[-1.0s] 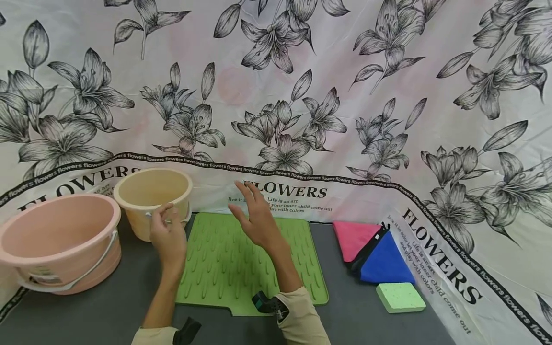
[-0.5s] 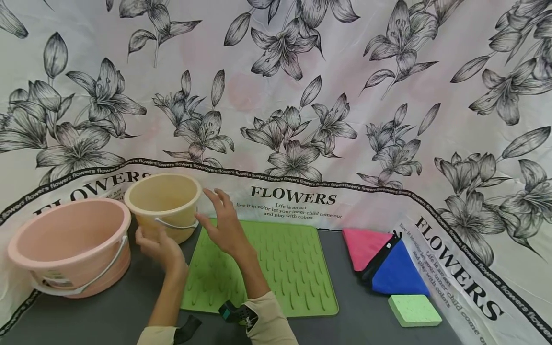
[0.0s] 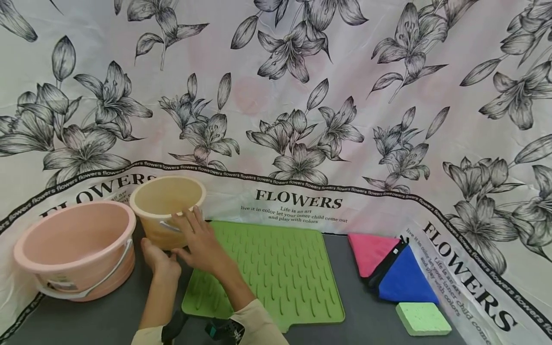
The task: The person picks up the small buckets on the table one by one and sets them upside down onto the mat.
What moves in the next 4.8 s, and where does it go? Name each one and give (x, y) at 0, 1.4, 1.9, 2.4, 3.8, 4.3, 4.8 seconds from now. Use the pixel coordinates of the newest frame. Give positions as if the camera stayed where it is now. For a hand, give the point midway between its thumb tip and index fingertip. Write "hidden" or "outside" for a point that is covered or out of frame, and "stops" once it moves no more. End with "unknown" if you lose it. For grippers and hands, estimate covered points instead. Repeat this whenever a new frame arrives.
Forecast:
cream plastic bucket: (167, 212) (186, 210) (216, 212) (237, 212) (215, 209) (224, 217) (233, 221)
right hand: (181, 229) (185, 240) (202, 236) (197, 221) (242, 206) (258, 217) (265, 226)

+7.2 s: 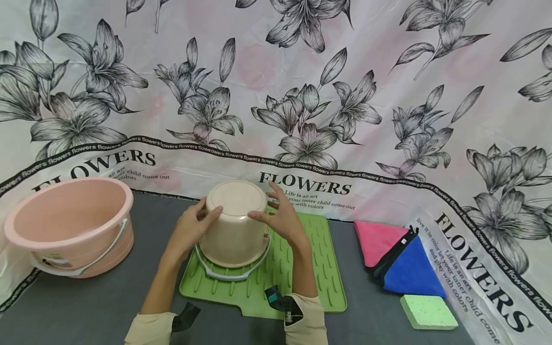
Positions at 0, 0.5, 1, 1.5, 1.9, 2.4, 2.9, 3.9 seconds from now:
left hand: (218, 200) (218, 201) (216, 203) (185, 198) (138, 207) (75, 217) (32, 232) unknown

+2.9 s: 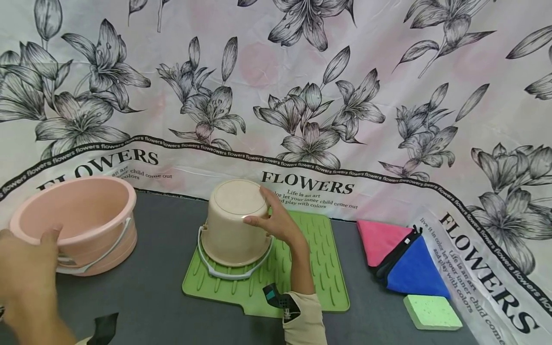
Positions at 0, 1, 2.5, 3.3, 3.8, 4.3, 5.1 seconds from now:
pink plastic bucket: (76, 226) hidden (200, 264) (295, 273) (307, 270) (334, 252) (337, 229)
right hand: (257, 201) (257, 201) (261, 201) (341, 219) (350, 203) (380, 197) (387, 192)

